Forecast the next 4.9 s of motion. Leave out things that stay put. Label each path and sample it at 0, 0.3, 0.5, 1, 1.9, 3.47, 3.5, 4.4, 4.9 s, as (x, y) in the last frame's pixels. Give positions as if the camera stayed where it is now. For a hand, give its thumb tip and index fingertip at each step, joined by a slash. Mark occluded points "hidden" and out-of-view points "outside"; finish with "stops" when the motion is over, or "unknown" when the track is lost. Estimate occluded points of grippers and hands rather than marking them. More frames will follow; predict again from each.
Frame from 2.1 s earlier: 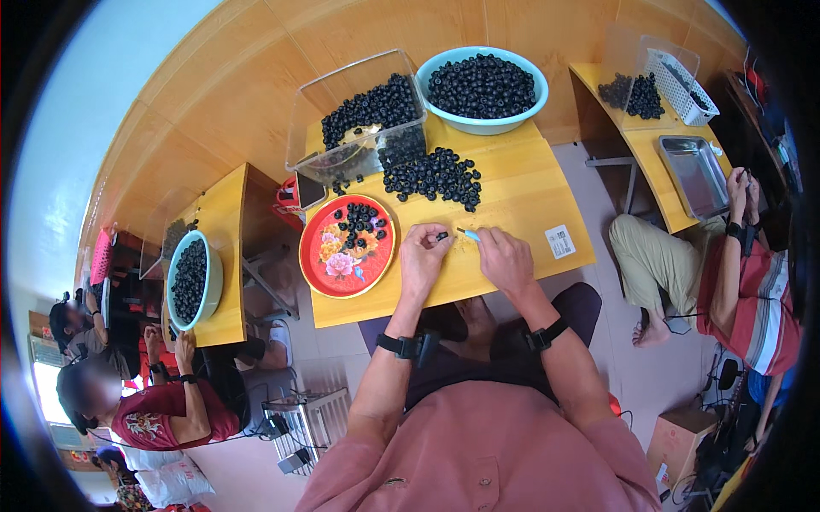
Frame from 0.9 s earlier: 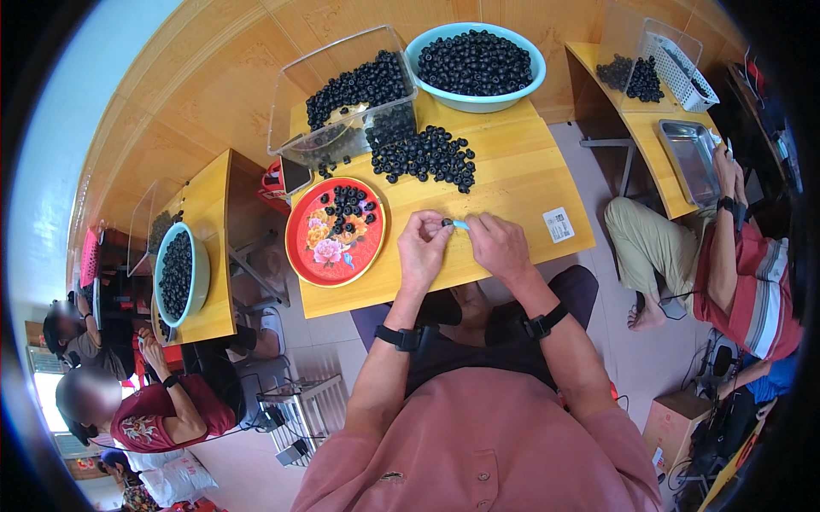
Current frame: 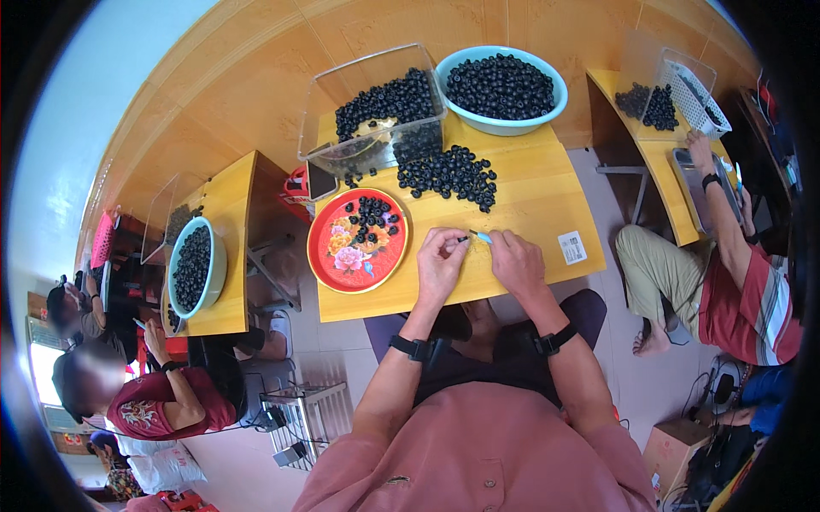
small black dried fruit: (461, 239) (409, 222) hidden hidden hidden hidden hidden hidden hidden
small black dried fruit: hidden hidden hidden (437, 204) (466, 240) (457, 240) (454, 242) (458, 239) (463, 241)
left hand: (467, 243)/(464, 234) (413, 224)/(409, 219) (405, 206)/(400, 196) (436, 209)/(437, 201) (468, 246)/(462, 230) (459, 245)/(456, 235) (455, 246)/(453, 235) (463, 243)/(459, 230) (466, 246)/(460, 231)

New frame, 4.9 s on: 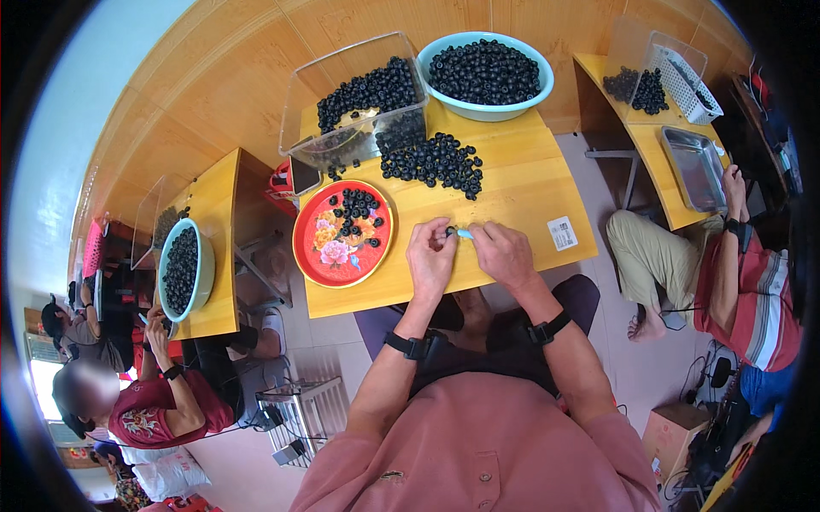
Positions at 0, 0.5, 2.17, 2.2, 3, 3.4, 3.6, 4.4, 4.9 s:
small black dried fruit: hidden hidden (439, 208) (439, 211) (453, 229) (453, 229) (451, 227) (451, 229) (444, 228)
left hand: (453, 235)/(446, 220) (457, 236)/(447, 222) (442, 212)/(437, 203) (443, 215)/(439, 207) (456, 233)/(449, 220) (456, 234)/(446, 221) (454, 232)/(442, 218) (456, 234)/(448, 220) (449, 232)/(445, 220)

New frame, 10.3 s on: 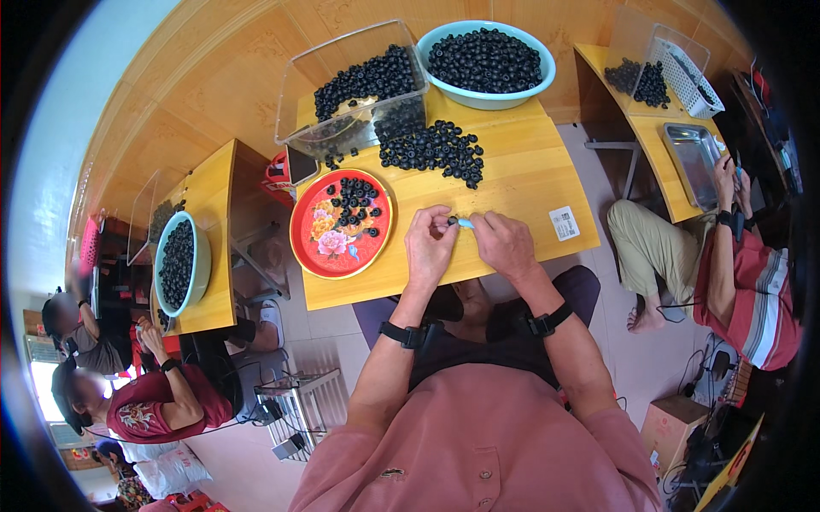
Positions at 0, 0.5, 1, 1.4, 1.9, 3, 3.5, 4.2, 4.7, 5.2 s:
small knife with light blue handle: (465, 224) (473, 215) (480, 203) (475, 206) (475, 210) (466, 222) (469, 214) (491, 197) (493, 197) (483, 205)
small black dried fruit: (452, 220) (402, 219) hidden hidden hidden hidden hidden hidden hidden hidden
small black dried fruit: hidden hidden (446, 172) (445, 186) (450, 215) (455, 219) (452, 219) hidden hidden hidden
small black dried fruit: hidden hidden hidden hidden hidden hidden hidden hidden (467, 189) (452, 210)
left hand: (454, 226)/(445, 211) (406, 223)/(400, 216) (445, 177)/(444, 164) (446, 190)/(446, 180) (454, 220)/(448, 212) (457, 225)/(447, 209) (457, 224)/(445, 209) (397, 204)/(392, 188) (467, 193)/(459, 183) (455, 214)/(451, 203)
right hand: (478, 227)/(479, 224) (485, 220)/(486, 218) (488, 212)/(490, 208) (485, 213)/(488, 211) (486, 216)/(487, 215) (480, 226)/(483, 225) (484, 221)/(483, 214) (495, 204)/(497, 199) (496, 207)/(499, 200) (489, 214)/(491, 206)

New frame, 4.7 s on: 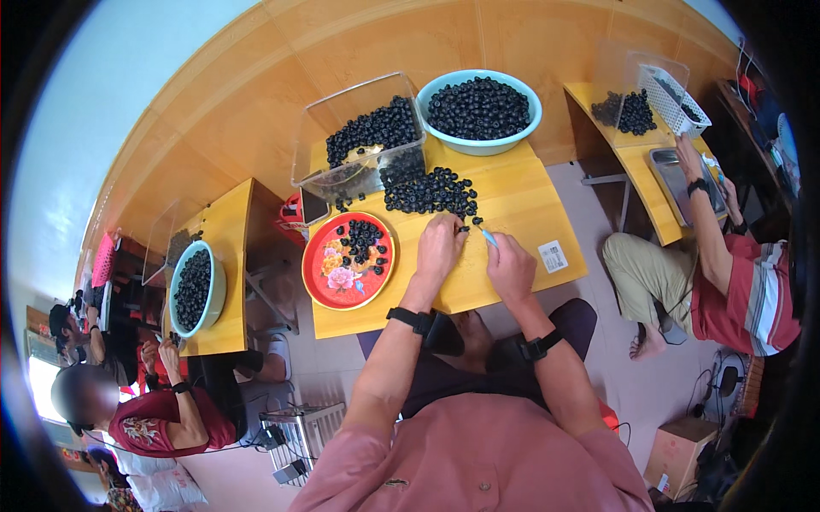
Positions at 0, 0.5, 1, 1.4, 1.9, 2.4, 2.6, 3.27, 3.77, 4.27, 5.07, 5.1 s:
small knife with light blue handle: (487, 236) (478, 243) (468, 255) (467, 256) (466, 256) (469, 247) (470, 247) (495, 232) (489, 238) (470, 253) (465, 258) (465, 258)
small black dried fruit: (464, 229) (449, 249) (454, 253) (455, 253) (455, 253) (449, 251) (448, 251) hidden hidden hidden hidden hidden
small black dried fruit: (478, 220) (478, 220) (478, 220) (478, 220) (478, 220) (478, 220) (478, 220) (478, 220) (462, 234) (453, 253) stops
left hand: (463, 232)/(457, 224) (452, 252)/(448, 242) (455, 257)/(450, 245) (458, 259)/(451, 245) (457, 257)/(448, 246) (453, 256)/(448, 245) (450, 256)/(447, 248) (469, 227)/(468, 215) (464, 240)/(459, 230) (457, 258)/(450, 243) stops
right hand: (490, 244)/(493, 238) (484, 251)/(485, 244) (479, 258)/(482, 256) (477, 260)/(478, 256) (476, 259)/(477, 255) (482, 255)/(481, 251) (482, 255)/(481, 252) (498, 238)/(499, 231) (491, 244)/(494, 238) (481, 256)/(482, 253) (477, 261)/(479, 259) (477, 261)/(479, 259)

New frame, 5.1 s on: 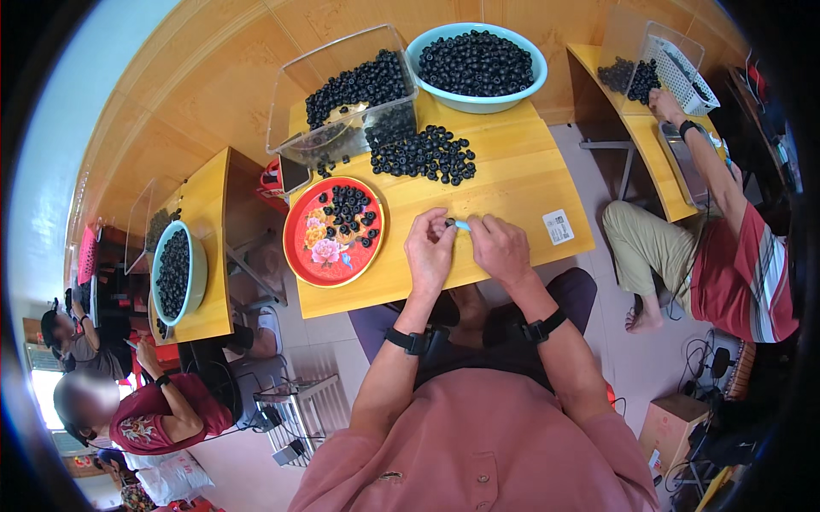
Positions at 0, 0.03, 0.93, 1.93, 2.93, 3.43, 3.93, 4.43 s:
small black dried fruit: hidden hidden hidden (432, 193) (451, 217) (451, 218) (444, 214) (419, 219)
left hand: (452, 227)/(443, 211) (453, 227)/(443, 211) (392, 227)/(389, 221) (434, 200)/(428, 189) (454, 223)/(447, 207) (454, 223)/(443, 209) (449, 219)/(446, 213) (423, 224)/(418, 216)

